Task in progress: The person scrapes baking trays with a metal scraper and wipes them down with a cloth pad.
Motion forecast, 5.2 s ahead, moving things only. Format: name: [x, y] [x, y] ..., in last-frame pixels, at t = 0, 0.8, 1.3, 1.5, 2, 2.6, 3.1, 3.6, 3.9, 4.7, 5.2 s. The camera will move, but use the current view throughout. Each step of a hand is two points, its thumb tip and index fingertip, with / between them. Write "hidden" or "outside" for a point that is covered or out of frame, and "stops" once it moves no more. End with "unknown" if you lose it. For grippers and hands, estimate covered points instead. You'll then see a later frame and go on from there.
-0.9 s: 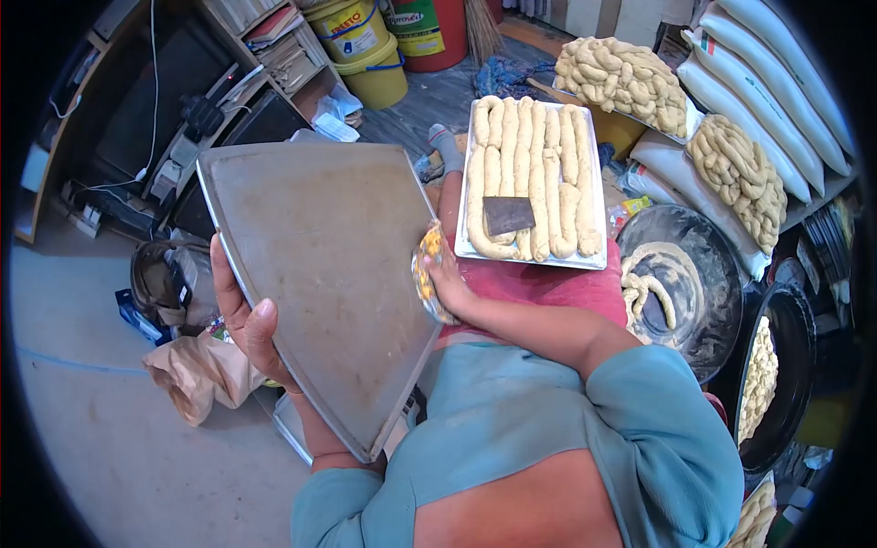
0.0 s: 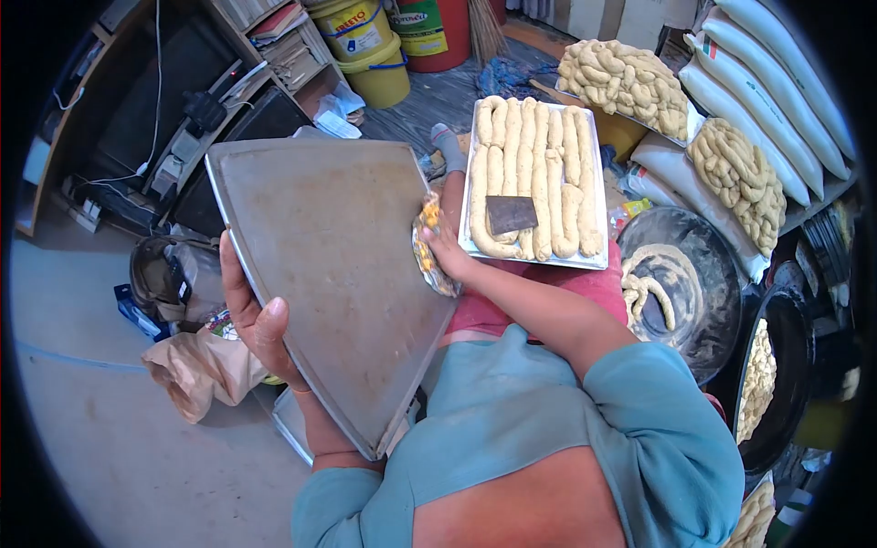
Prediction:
gray metal baking tray: [333, 264] [347, 252] [330, 265] [328, 266] [334, 262] [328, 271] [338, 255] [338, 256] [343, 245] [340, 247] [363, 226]
orange patterned cloth pad: [432, 247] [349, 297] [429, 257] [395, 292] [324, 218] [431, 269] [376, 326] [434, 274] [370, 339] [436, 266] [418, 299]
left hand: [273, 305]/[229, 232] [272, 281]/[243, 208] [263, 298]/[225, 229] [255, 288]/[231, 221] [266, 309]/[230, 230] [256, 284]/[227, 223] [253, 257]/[235, 197] [251, 253]/[229, 201] [261, 247]/[241, 190] [266, 250]/[247, 188] [283, 178]/[255, 135]
right hand: [421, 228]/[438, 206] [339, 326]/[333, 238] [422, 237]/[441, 226] [384, 291]/[399, 245] [311, 226]/[315, 155] [422, 258]/[439, 240] [386, 376]/[351, 304] [422, 280]/[429, 248] [386, 392]/[341, 316] [428, 250]/[441, 233] [429, 332]/[411, 290]

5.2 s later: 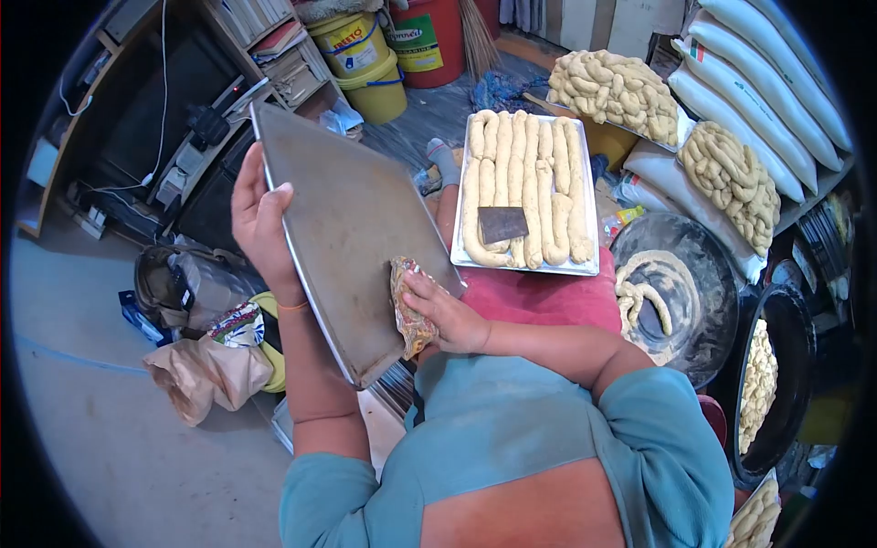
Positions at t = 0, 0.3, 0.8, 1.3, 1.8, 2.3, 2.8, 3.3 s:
gray metal baking tray: [356, 233] [284, 242] [309, 232] [291, 271] [176, 229] [272, 178] [333, 204] [330, 200]
orange patterned cloth pad: [412, 307] [374, 299] [370, 104] [327, 135] [440, 330] [431, 325] stops
left hand: [282, 187]/[257, 147] [146, 136]/[151, 114] [165, 280]/[187, 249] [157, 350]/[169, 315] [170, 311]/[162, 303] [276, 255]/[271, 227] [364, 248]/[369, 222] [415, 230]/[395, 205]
right hand: [420, 336]/[401, 293] [397, 314]/[369, 284] [359, 132]/[365, 98] [326, 175]/[345, 113] [429, 325]/[414, 299] [306, 177]/[281, 198] [380, 203]/[357, 223] [529, 216]/[516, 213]

